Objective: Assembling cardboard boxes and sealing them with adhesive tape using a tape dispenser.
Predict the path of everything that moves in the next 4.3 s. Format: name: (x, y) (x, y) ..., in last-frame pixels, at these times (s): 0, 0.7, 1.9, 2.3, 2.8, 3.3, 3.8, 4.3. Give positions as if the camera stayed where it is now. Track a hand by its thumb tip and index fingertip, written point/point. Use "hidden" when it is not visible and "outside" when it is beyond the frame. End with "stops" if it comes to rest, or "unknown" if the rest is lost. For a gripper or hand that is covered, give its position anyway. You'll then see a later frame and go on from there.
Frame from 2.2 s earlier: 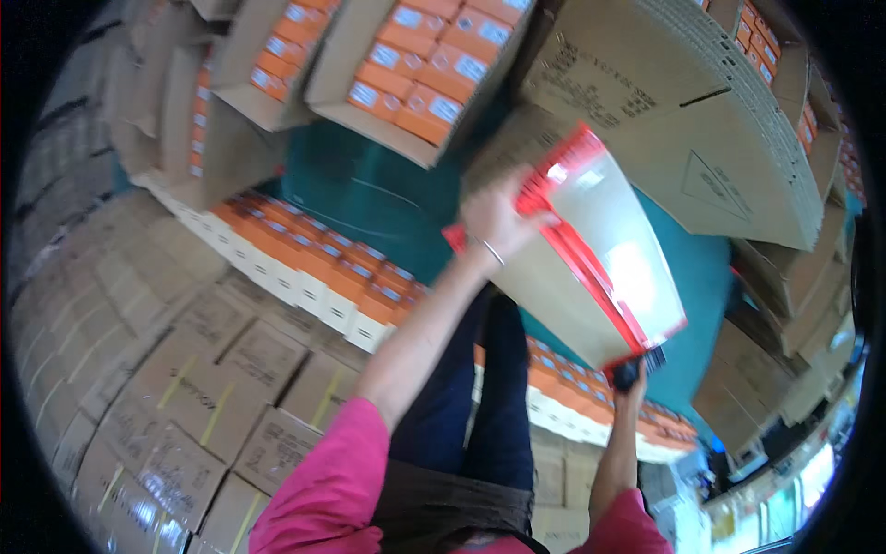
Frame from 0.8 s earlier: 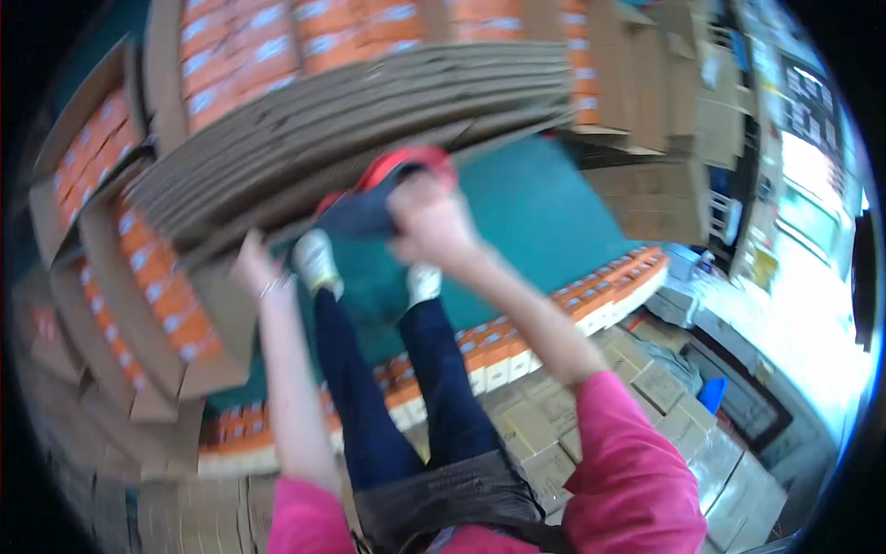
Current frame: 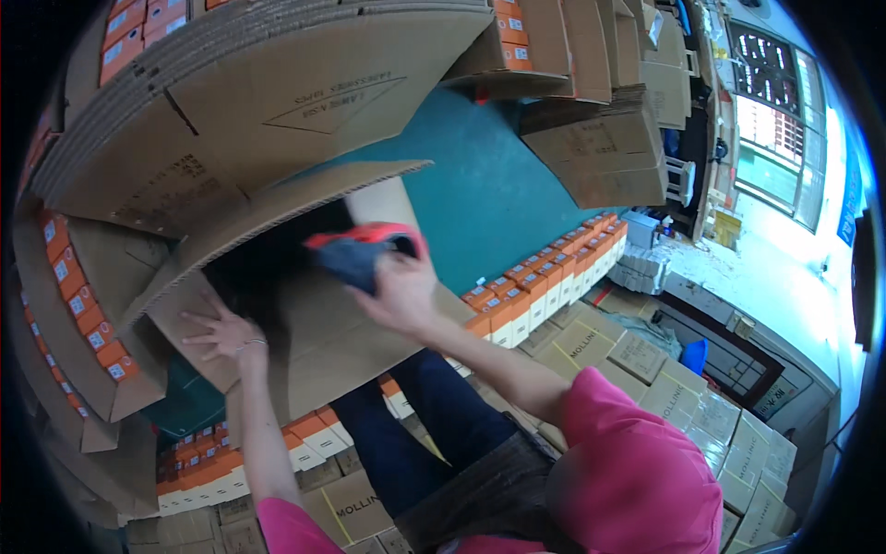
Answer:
red and black tape dispenser: (363, 253) (355, 115) (306, 316) (265, 319) (490, 237) (476, 307) (463, 334) (467, 319)
cardboard box: (298, 284) (277, 287) (270, 283) (297, 274) (320, 283) (308, 271) stops
left hand: (235, 316)/(199, 289) (265, 317)/(199, 333) (250, 326)/(253, 321) (197, 329)/(196, 326) (206, 329)/(204, 326) (439, 286)/(439, 280) (418, 166)/(411, 165) (319, 143)/(315, 139)
right hand: (354, 290)/(369, 260) (365, 184)/(386, 160) (321, 342)/(327, 311) (271, 340)/(299, 309) (478, 259)/(504, 241) (481, 330)/(497, 317) (466, 350)/(464, 349) (458, 329)/(464, 337)

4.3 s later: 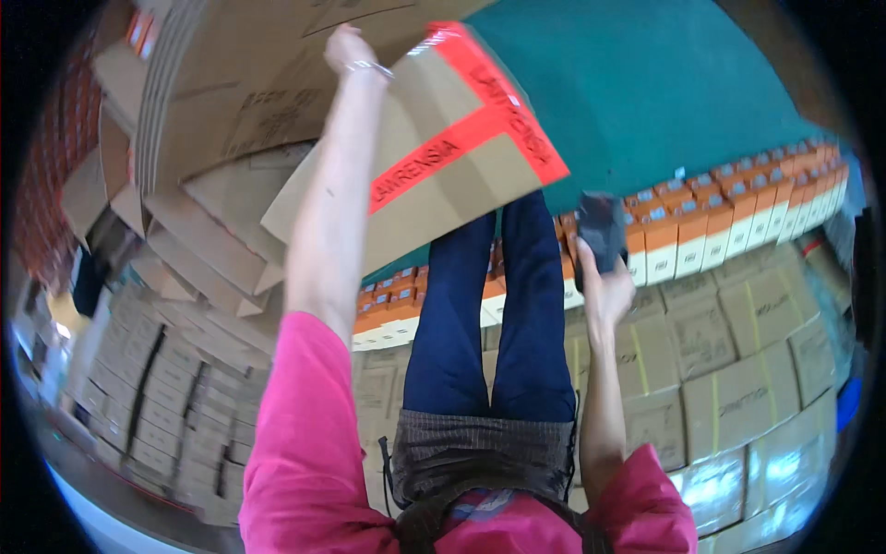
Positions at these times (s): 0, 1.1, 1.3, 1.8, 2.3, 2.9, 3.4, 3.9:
red and black tape dispenser: (601, 230) (270, 105) (522, 23) (755, 290) outside (331, 86) (492, 136) (479, 119)
cardboard box: (415, 159) (415, 159) (406, 152) (177, 334) (71, 256) hidden hidden hidden
cardboard box: (263, 83) (263, 83) (263, 83) (263, 83) (263, 83) (317, 139) (403, 212) (396, 195)
left hand: (370, 30)/(369, 28) (381, 238)/(387, 236) (338, 227)/(319, 227) (193, 473)/(182, 472) (134, 204)/(153, 208) (289, 194)/(254, 220) (369, 222)/(329, 196) (408, 261)/(353, 208)
right hand: (581, 242)/(596, 253) (282, 134)/(297, 86) (478, 21)/(535, 8) unknown

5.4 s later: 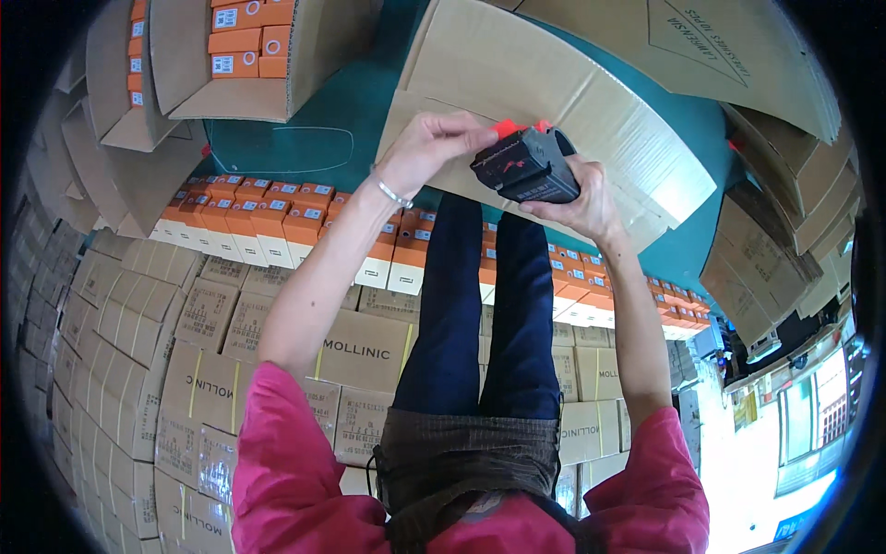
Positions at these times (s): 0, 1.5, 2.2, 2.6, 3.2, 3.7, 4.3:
red and black tape dispenser: (527, 165) (668, 257) (614, 308) (589, 258) (560, 263) outside (743, 346)
cardboard box: (540, 118) (538, 150) (517, 115) (517, 115) (517, 115) (517, 115) (669, 136)
left hand: (496, 139)/(503, 139) (457, 86)/(405, 43) (726, 173)/(722, 169) (688, 81)/(676, 60) (432, 309)/(436, 298) (399, 139)/(406, 132) unknown
right hand: (526, 207)/(541, 177) (653, 261)/(656, 272) (613, 327)/(601, 317) (585, 259)/(568, 267) (612, 298)/(629, 228) outside (766, 352)/(763, 326)

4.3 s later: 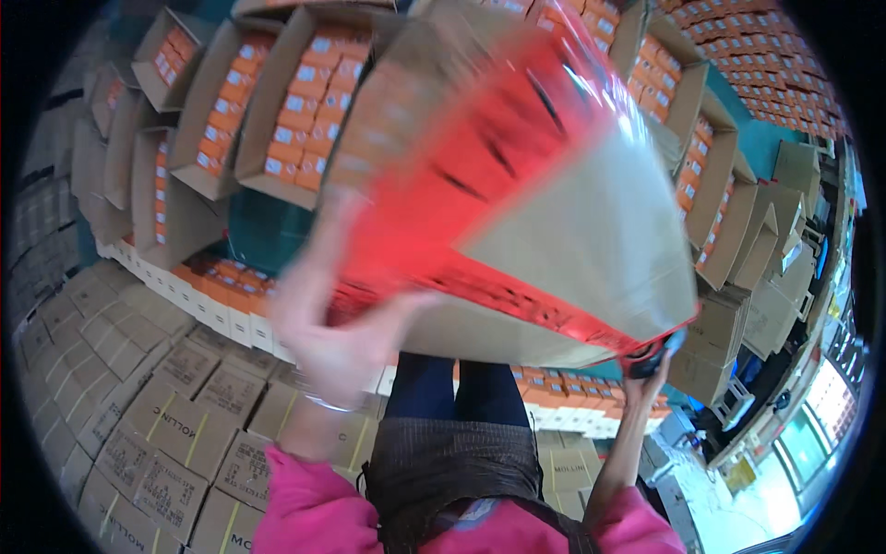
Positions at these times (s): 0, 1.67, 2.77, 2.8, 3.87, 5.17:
red and black tape dispenser: (651, 355) (559, 278) (480, 250) (468, 258) (450, 259) (510, 319)
cardboard box: hidden (453, 257) (446, 230) (446, 227) (459, 244) (474, 236)
left hand: (432, 276)/(357, 193) (388, 242)/(388, 200) (401, 238)/(406, 216) (400, 237)/(405, 216) (368, 214)/(364, 214) (552, 184)/(543, 167)
right hand: (676, 349)/(665, 331) (532, 295)/(547, 282) (474, 284)/(489, 259) (462, 287)/(477, 263) (452, 280)/(478, 272) (503, 324)/(502, 342)

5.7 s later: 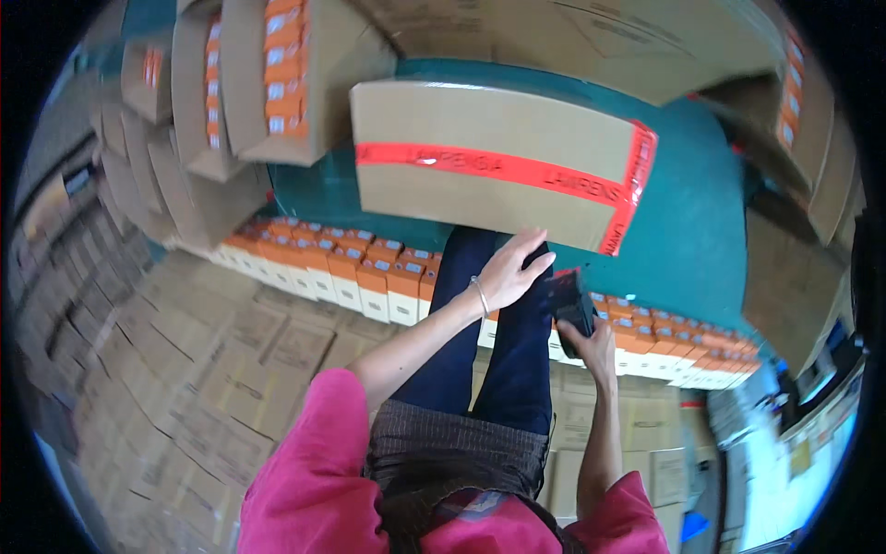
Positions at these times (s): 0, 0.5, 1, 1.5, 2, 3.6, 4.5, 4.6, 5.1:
red and black tape dispenser: (570, 305) (406, 54) (641, 99) (708, 342) (714, 36) (604, 129) (631, 158) (603, 153) (498, 152)
cardboard box: (498, 163) (498, 163) (494, 149) (485, 125) hidden hidden hidden hidden hidden
cardboard box: (568, 39) (568, 39) (568, 39) (568, 39) (568, 39) (518, 159) (517, 124) (507, 124) (501, 110)
left hand: (551, 258)/(543, 232) (359, 262)/(364, 254) (395, 160)/(365, 150) (231, 351)/(149, 273) unknown
right hand: (560, 325)/(575, 321) (431, 64)/(417, 32) (614, 94)/(661, 98) (739, 320)/(721, 299) (691, 59)/(695, 51) (589, 159)/(611, 143) (618, 195)/(638, 174) (598, 197)/(614, 170) (506, 181)/(526, 166)

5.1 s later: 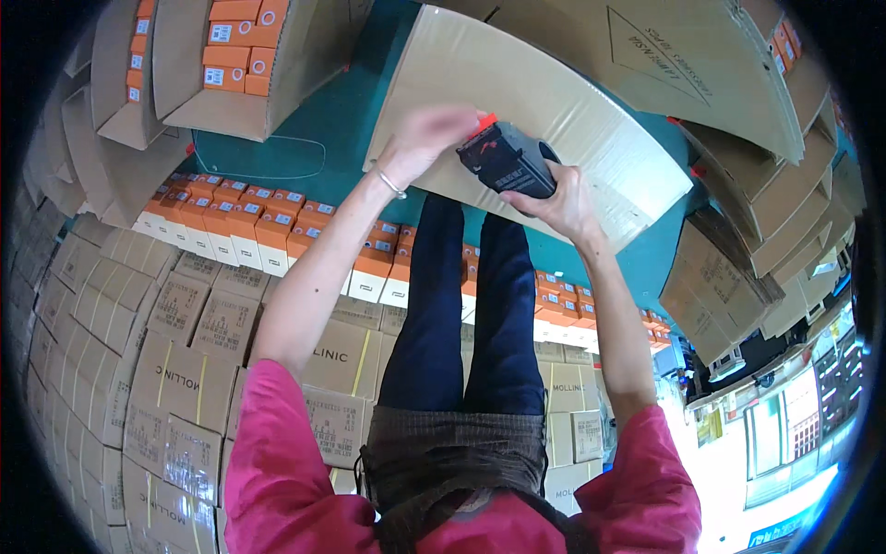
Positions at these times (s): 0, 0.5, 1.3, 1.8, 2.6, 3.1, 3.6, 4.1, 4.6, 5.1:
red and black tape dispenser: (507, 159) (460, 132) (657, 245) (627, 306) (575, 242) (610, 287) outside (650, 243) (764, 345) (777, 69)
cardboard box: (533, 125) (533, 125) (512, 146) (509, 133) (509, 133) (509, 133) (494, 123) (532, 132) hidden hidden
left hand: (474, 123)/(484, 114) (369, 80)/(364, 79) (371, 76)/(352, 69) (637, 276)/(633, 271) (645, 81)/(638, 63) (595, 299)/(594, 284) (384, 150)/(393, 137) (446, 122)/(397, 89) unknown
right hand: (512, 196)/(532, 181) (455, 169)/(500, 163) (645, 254)/(664, 264) (618, 327)/(626, 317) (566, 245)/(555, 263) (606, 333)/(618, 289) (458, 16)/outside (656, 230)/(647, 221) (778, 372)/(780, 324) (757, 83)/(777, 79)

